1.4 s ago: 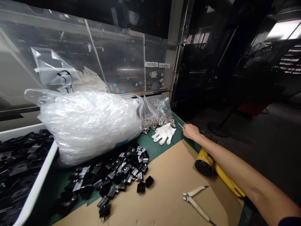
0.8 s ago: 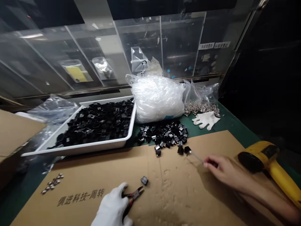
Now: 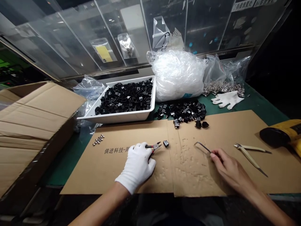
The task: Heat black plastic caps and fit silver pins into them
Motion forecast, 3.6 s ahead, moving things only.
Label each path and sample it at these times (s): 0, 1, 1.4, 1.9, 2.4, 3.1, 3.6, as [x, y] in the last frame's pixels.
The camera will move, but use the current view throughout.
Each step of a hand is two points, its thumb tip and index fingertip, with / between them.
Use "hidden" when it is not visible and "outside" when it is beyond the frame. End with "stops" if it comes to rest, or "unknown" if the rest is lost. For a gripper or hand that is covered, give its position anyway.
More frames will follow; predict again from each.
red and black handled pliers: [152, 149] [161, 130] [164, 123] [168, 121] [167, 120] [169, 118] [172, 118]
right hand: [212, 155]/[211, 156] [165, 139]/[163, 130] [211, 158]/[208, 152] stops

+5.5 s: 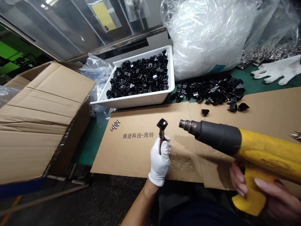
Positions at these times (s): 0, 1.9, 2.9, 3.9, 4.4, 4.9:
red and black handled pliers: [161, 137] hidden [167, 137] [168, 138] [169, 138] [166, 138]
black plastic cap with silver pin: [162, 124] hidden [168, 123] [169, 123] [171, 124] [169, 126]

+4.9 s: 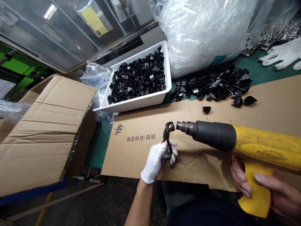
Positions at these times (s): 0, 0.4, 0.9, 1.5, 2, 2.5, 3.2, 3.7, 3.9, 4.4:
yellow heat gun: [249, 146] [242, 148] [245, 146] [245, 147] [244, 148] [244, 147] [244, 147] [243, 147] stops
red and black handled pliers: [167, 140] [159, 142] [160, 144] [159, 145] [158, 144] [159, 145] [159, 145] [155, 145] stops
black plastic cap with silver pin: [170, 127] [167, 133] [169, 135] [170, 137] [168, 136] [169, 137] [169, 137] [167, 138] stops
left hand: [165, 142]/[175, 144] [152, 138]/[167, 154] [153, 139]/[166, 155] [153, 140]/[164, 158] [153, 139]/[164, 157] [153, 141]/[164, 159] [154, 140]/[164, 158] [152, 141]/[161, 157] stops
right hand: [259, 175]/[236, 165] [254, 173]/[233, 165] [254, 174]/[235, 165] [255, 175]/[234, 167] [253, 176]/[233, 168] [252, 174]/[232, 164] [253, 175]/[233, 165] [251, 174]/[233, 164] [250, 174]/[231, 166] [252, 176]/[232, 166]

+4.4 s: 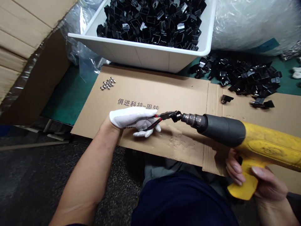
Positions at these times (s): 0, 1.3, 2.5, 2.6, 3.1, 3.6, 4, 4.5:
yellow heat gun: [255, 143] [255, 143] [258, 143] [258, 143] [258, 143] [261, 141] [254, 147] [257, 150]
red and black handled pliers: [159, 118] [158, 120] [159, 119] [159, 119] [159, 119] [160, 111] [161, 121] [164, 121]
black plastic cap with silver pin: [176, 116] [176, 118] [176, 117] [177, 117] [177, 118] [167, 96] [164, 116] [171, 125]
left hand: [157, 114]/[160, 131] [157, 113]/[158, 134] [157, 113]/[159, 134] [157, 113]/[158, 133] [157, 114]/[158, 133] [170, 124]/[167, 125] [170, 117]/[165, 118] [172, 117]/[167, 121]
right hand: [256, 168]/[234, 156] [255, 168]/[235, 156] [256, 170]/[235, 155] [256, 170]/[235, 156] [256, 169]/[235, 155] [258, 164]/[238, 154] [257, 170]/[235, 169] [266, 174]/[242, 178]

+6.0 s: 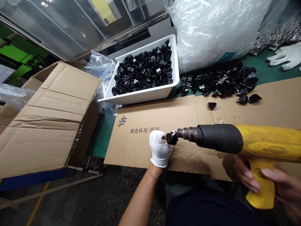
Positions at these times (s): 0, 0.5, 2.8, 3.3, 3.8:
yellow heat gun: [254, 145] [255, 144] hidden hidden [297, 166]
red and black handled pliers: [164, 137] [163, 136] [180, 142] stops
black plastic cap with silver pin: [172, 138] [170, 136] [194, 146] stops
left hand: [171, 135]/[166, 137] [170, 134]/[166, 138] [179, 137]/[177, 140] stops

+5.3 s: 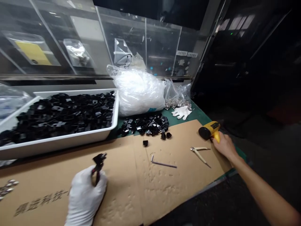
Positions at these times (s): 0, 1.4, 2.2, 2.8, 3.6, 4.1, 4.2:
red and black handled pliers: [96, 173] outside outside outside outside stops
metal hex key: [163, 164] [125, 207] [126, 212] [125, 218] [123, 222] stops
black plastic cap with silver pin: [99, 159] outside stops
left hand: [102, 172]/[100, 173] outside outside outside outside stops
right hand: [213, 137]/[216, 132] [125, 215]/[116, 206] [126, 219]/[117, 210] outside/[116, 215] outside/[116, 219] outside/[117, 219] outside/[117, 219]

